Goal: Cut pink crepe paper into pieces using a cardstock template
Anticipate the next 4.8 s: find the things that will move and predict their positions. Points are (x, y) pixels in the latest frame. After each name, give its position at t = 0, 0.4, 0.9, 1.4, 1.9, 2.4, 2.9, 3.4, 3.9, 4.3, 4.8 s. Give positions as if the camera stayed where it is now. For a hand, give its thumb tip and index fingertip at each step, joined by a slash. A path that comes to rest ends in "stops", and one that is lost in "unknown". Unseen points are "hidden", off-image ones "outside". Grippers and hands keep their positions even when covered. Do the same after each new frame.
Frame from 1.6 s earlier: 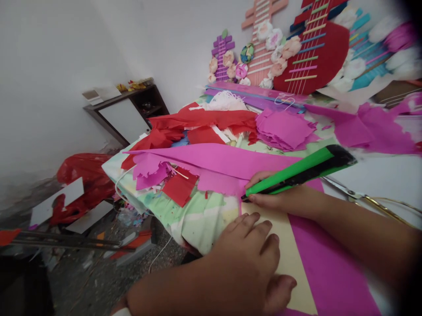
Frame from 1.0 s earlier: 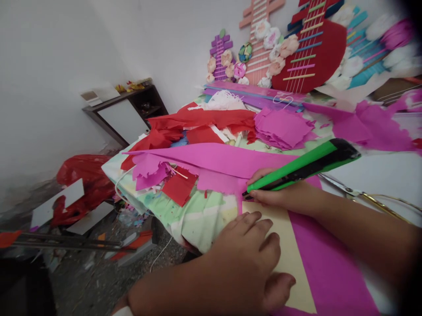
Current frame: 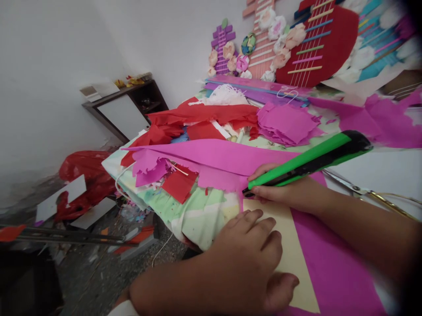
green and black utility knife: (309, 162) (307, 166) (309, 164) (309, 164) (305, 158) (291, 169) (284, 166) (288, 164) (285, 162) (281, 159) (285, 156)
left hand: (295, 282)/(281, 243) (293, 278)/(279, 241) (294, 279)/(280, 241) (296, 280)/(281, 243) (295, 280)/(277, 243) (295, 284)/(277, 248) (293, 280)/(280, 250) (292, 280)/(283, 238) stops
right hand: (251, 189)/(247, 187) (252, 192)/(246, 191) (253, 192)/(249, 192) (256, 194)/(248, 190) (259, 189)/(251, 188) (258, 199)/(259, 202) (259, 199)/(259, 201) (259, 197)/(256, 197) (261, 198)/(258, 197) (260, 194)/(260, 196) (265, 193)/(265, 195)

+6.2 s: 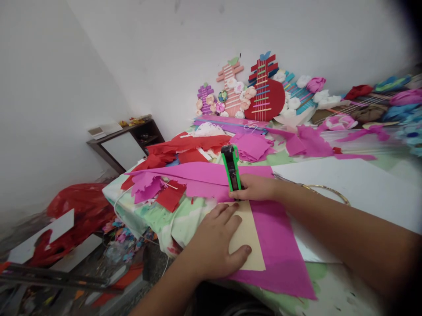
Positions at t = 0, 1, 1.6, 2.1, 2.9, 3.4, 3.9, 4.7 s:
green and black utility knife: (232, 169) (233, 168) (231, 169) (233, 168) (233, 167) (234, 164) (287, 148) (267, 170)
left hand: (248, 251)/(243, 224) (247, 249)/(248, 219) (251, 245)/(249, 217) (251, 245)/(250, 217) (251, 245)/(250, 218) (250, 245)/(250, 218) (252, 247)/(254, 214) (252, 248)/(249, 215)
right hand: (230, 196)/(237, 197) (233, 194)/(238, 197) (235, 196)/(239, 199) (236, 195)/(241, 199) (236, 194)/(240, 197) (236, 190)/(240, 192) (244, 176)/(259, 176) (243, 192)/(252, 193)

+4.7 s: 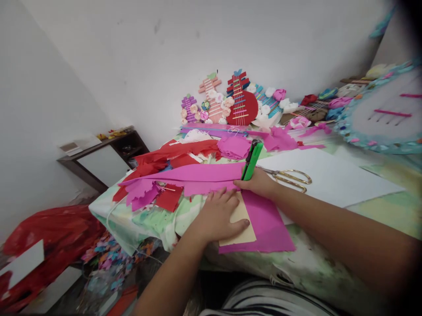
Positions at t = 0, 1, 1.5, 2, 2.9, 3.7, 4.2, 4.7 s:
cream cardstock template: (239, 216) (231, 245) (230, 245) stops
left hand: (248, 223)/(242, 200) (253, 224)/(243, 206) (250, 225)/(242, 210) (250, 226)/(242, 208) stops

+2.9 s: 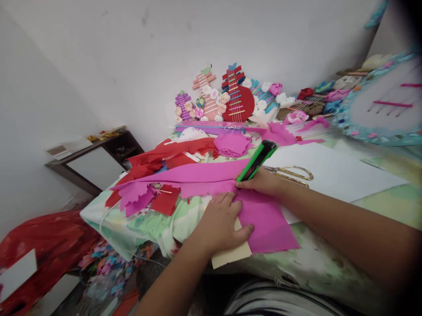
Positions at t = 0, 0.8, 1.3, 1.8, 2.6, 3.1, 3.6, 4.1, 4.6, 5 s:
green and black utility knife: (256, 162) (254, 162) (255, 163) (251, 157) (252, 156) (250, 160) (247, 162) (246, 162) (251, 161) (245, 164)

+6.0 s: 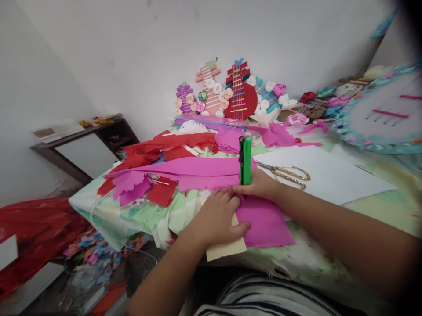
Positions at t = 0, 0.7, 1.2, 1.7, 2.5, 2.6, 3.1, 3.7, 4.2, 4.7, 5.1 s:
green and black utility knife: (245, 163) (253, 160) (252, 165) (255, 164) (250, 165) (250, 166) (255, 164) (249, 167) (253, 168) (250, 170) (256, 169)
right hand: (232, 190)/(244, 188) (235, 183)/(242, 186) (238, 188)/(243, 190) (239, 185)/(243, 189) (239, 191)/(244, 194) (239, 191)/(243, 194) (242, 188)/(248, 193) (236, 192)/(246, 195) (241, 191)/(250, 196) (239, 195)/(248, 198) (242, 196)/(250, 198)

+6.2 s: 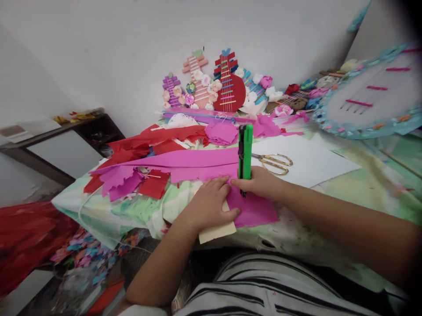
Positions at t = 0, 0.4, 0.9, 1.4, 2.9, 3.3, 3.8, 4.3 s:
green and black utility knife: (245, 157) (245, 161) (247, 161) (250, 161) (256, 159) (250, 166) (252, 165) (253, 165)
right hand: (232, 181)/(241, 186) (234, 187)/(239, 191) (233, 186)/(237, 186) (234, 189)/(238, 189) (237, 188)/(241, 187) (234, 198)/(241, 196) (235, 200)/(242, 195) (237, 200)/(244, 197)

